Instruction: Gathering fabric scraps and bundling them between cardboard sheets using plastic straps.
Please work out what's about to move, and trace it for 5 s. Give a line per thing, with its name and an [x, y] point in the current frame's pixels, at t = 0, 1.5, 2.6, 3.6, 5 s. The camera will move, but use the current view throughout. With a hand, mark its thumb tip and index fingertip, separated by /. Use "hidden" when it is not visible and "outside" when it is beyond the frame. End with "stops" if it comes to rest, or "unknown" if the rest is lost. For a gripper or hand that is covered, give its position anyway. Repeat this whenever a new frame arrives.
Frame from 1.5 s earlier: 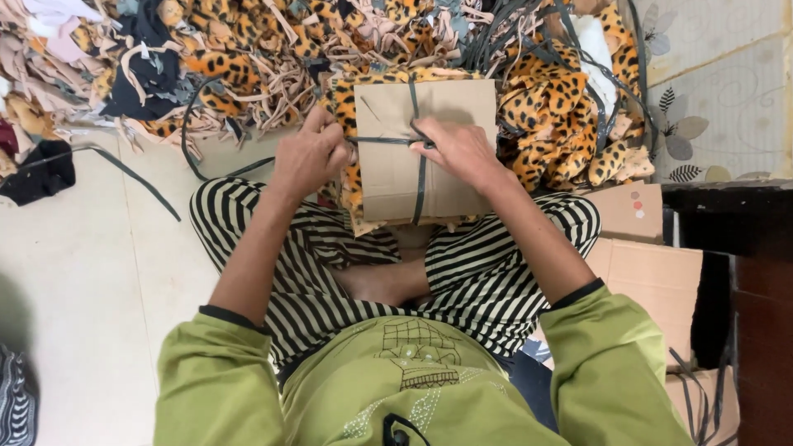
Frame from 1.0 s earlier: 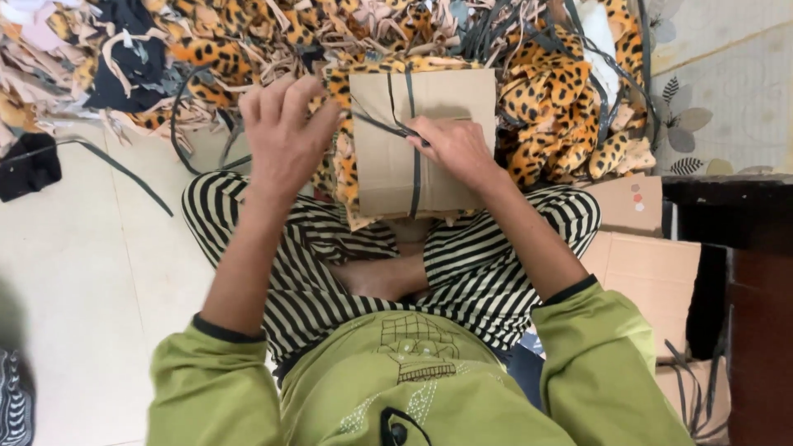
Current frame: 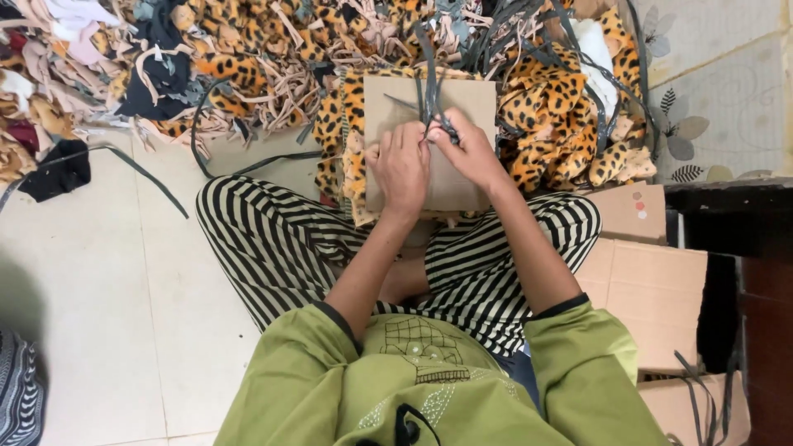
black plastic strap: [429, 125] [418, 131] [427, 139] [422, 137] [418, 148]
left hand: [423, 143]/[421, 140] [422, 122]/[416, 139] [420, 142]/[420, 142] [421, 147]/[416, 153] [409, 148]/[408, 153]
right hand: [431, 132]/[434, 124] [417, 138]/[424, 129] [430, 147]/[427, 144] [428, 138]/[426, 128] [448, 96]/[439, 101]

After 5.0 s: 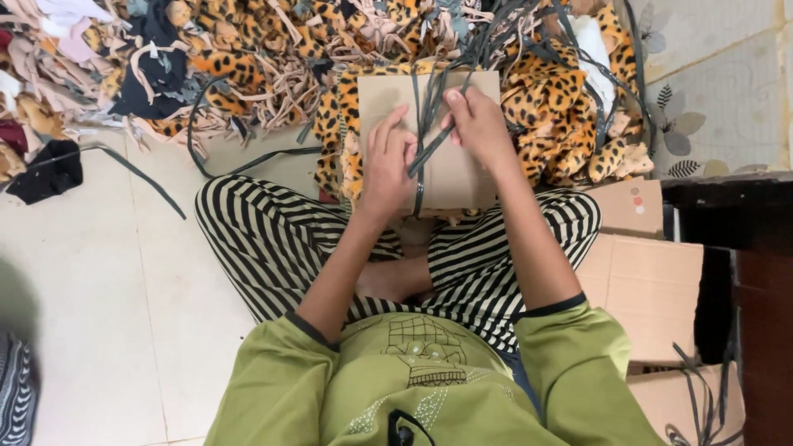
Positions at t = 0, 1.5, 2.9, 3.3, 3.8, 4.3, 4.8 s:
bundle of leopard-print fabric between cardboard sheets: [421, 141] [395, 143] [397, 79] [399, 85] [392, 122] [392, 124] [397, 140]
black plastic strap: [421, 144] [358, 146] outside outside [400, 103] [411, 96] [391, 111]
black plastic strap: [266, 157] [280, 141] [275, 124] stops
left hand: [413, 144]/[412, 149] [334, 142]/[308, 142] [323, 93]/[316, 114] [314, 122]/[341, 144] [302, 136]/[299, 127] [275, 125]/[276, 121] [283, 124]/[274, 146]
right hand: [451, 92]/[442, 97] [431, 111]/[447, 88] [489, 100]/[471, 139] [483, 103]/[468, 139] [477, 119]/[482, 121] [455, 143]/[457, 133] [497, 157]/[490, 153]

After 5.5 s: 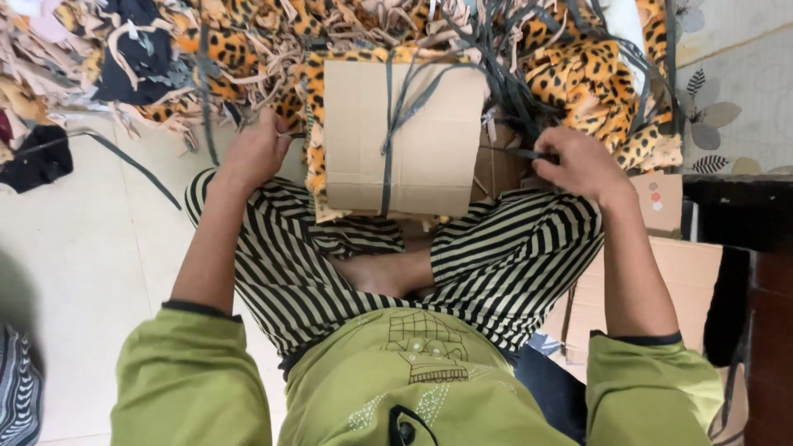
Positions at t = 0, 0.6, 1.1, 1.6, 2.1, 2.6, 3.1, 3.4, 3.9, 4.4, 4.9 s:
bundle of leopard-print fabric between cardboard sheets: [396, 138] [396, 138] [396, 138] [396, 156] stops
black plastic strap: [292, 134] [381, 189] [334, 216] [406, 280] [366, 242] [358, 254] [326, 257] [277, 311] [340, 207] [359, 202] [372, 230]
left hand: [290, 137]/[278, 129] [409, 152]/[407, 120] [437, 155]/[449, 144] [416, 142]/[415, 137] [419, 125]/[426, 105] [400, 83]/[413, 111] [368, 135]/[354, 127] [407, 162]/[400, 154] [356, 186]/[341, 198] [366, 238]/[359, 250] [406, 308]/[401, 311]
right hand: [536, 169]/[539, 154] [422, 153]/[426, 132] [413, 162]/[418, 146] [436, 117]/[452, 144] [458, 88]/[452, 117] [404, 142]/[397, 120] [413, 145]/[413, 141] [412, 152]/[412, 154] [420, 135]/[430, 128] [416, 126]/[425, 121] [411, 121]/[417, 123]

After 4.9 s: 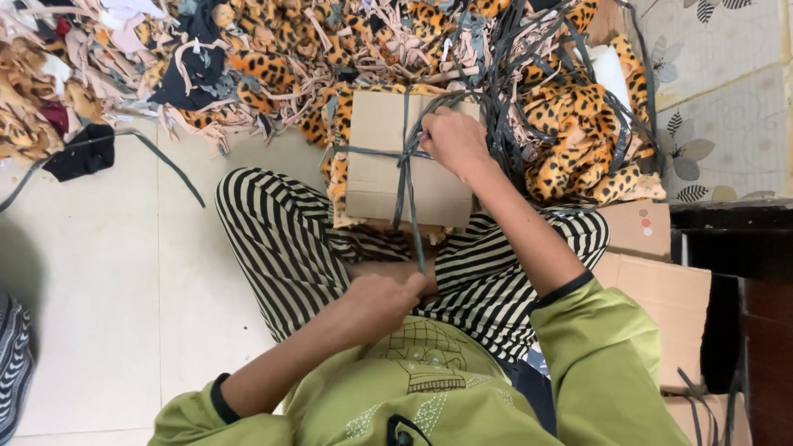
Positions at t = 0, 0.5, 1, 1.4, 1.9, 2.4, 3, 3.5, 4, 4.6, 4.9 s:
black plastic strap: [406, 156] [417, 142] [412, 144] [414, 150] [414, 157] [421, 155] [411, 155] [410, 164] [403, 160] stops
left hand: [411, 302]/[406, 305] [425, 148]/[414, 138] [415, 146]/[411, 144] [415, 146]/[410, 145] [409, 145]/[409, 147] [422, 160]/[417, 156] [413, 158]/[414, 152] [409, 173]/[406, 166] [383, 181]/[382, 181] [388, 174]/[383, 176] [381, 183]/[372, 191]
right hand: [426, 137]/[430, 140] [429, 139]/[433, 132] [456, 132]/[482, 104] [403, 199]/[405, 195] [408, 200]/[399, 198] [437, 150]/[423, 152] [415, 157]/[414, 149] [420, 160]/[411, 162] [419, 153]/[416, 150] [423, 145]/[424, 138] [419, 147]/[420, 140]

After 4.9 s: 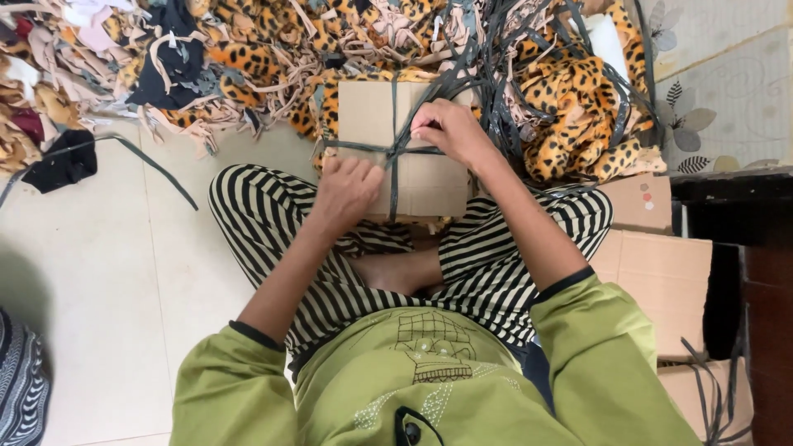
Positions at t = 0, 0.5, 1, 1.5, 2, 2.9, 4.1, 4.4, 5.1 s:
bundle of leopard-print fabric between cardboard sheets: [400, 149] [400, 149] [400, 149] [400, 149] [404, 156] [412, 158] [420, 168] [443, 172] [655, 315]
black plastic strap: [395, 147] [395, 147] [395, 147] [395, 147] [419, 104] [429, 103] [437, 140] [470, 150] [791, 382]
black plastic strap: [395, 150] [395, 152] [403, 147] [403, 147] [406, 152] [415, 152] [424, 165] [450, 170] [688, 344]
left hand: [375, 176]/[367, 185] [371, 173]/[365, 188] [407, 166]/[401, 127] [381, 143]/[308, 102] [361, 134]/[347, 129] [371, 137]/[326, 122] [378, 130]/[357, 123] [405, 134]/[379, 120] [703, 286]/[658, 233]
right hand: [413, 135]/[414, 129] [410, 136]/[412, 129] [402, 130]/[390, 105] [464, 128]/[501, 106] [452, 120]/[475, 116] [457, 117]/[480, 123] [494, 137]/[504, 151] [517, 150]/[490, 176] [764, 380]/[673, 350]

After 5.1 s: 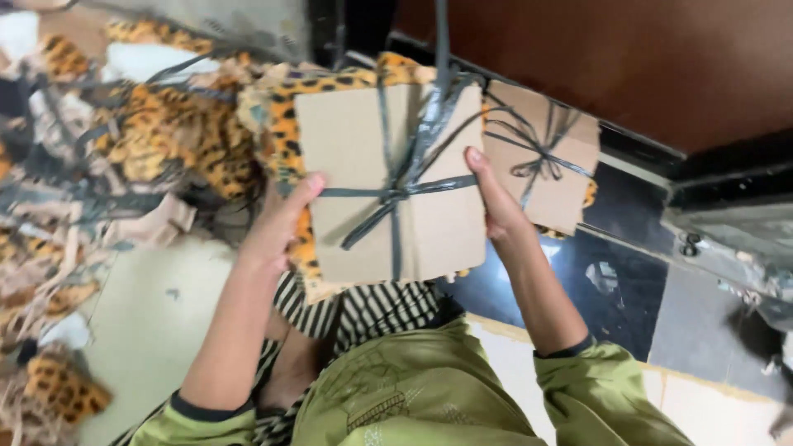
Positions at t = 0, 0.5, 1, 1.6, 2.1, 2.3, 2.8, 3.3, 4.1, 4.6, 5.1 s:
bundle of leopard-print fabric between cardboard sheets: [387, 182] [537, 199] [512, 331] [497, 287] [488, 284] [492, 275] [484, 253] stops
black plastic strap: [393, 192] [566, 192] [537, 332] [521, 284] [516, 283] [525, 278] [511, 317] hidden hidden hidden hidden
black plastic strap: [398, 192] [569, 194] [543, 337] [526, 287] [520, 287] [528, 279] [493, 270] hidden hidden hidden hidden
tangled bunch of black plastic straps: [111, 198] [111, 198] [111, 198] [111, 198] [111, 198] [111, 198] [111, 198] [111, 198] [118, 112] [121, 121] [126, 127]
left hand: [330, 172]/[296, 158] [536, 147]/[486, 170] [522, 296]/[464, 266] [506, 257]/[459, 240] [502, 262]/[458, 236] [502, 256]/[441, 233] [457, 234]/[433, 218] [298, 190]/[298, 170] [248, 263]/[237, 259] [266, 196]/[250, 185] [237, 224]/[244, 219]
right hand: [459, 139]/[440, 166] [639, 162]/[599, 171] [597, 298]/[568, 303] [565, 266]/[548, 269] [566, 271]/[578, 266] [569, 277]/[609, 249] [496, 254]/[511, 222] [300, 193]/[283, 178] [212, 137]/[200, 128] [188, 168]/[175, 165] [197, 146]/[198, 138]

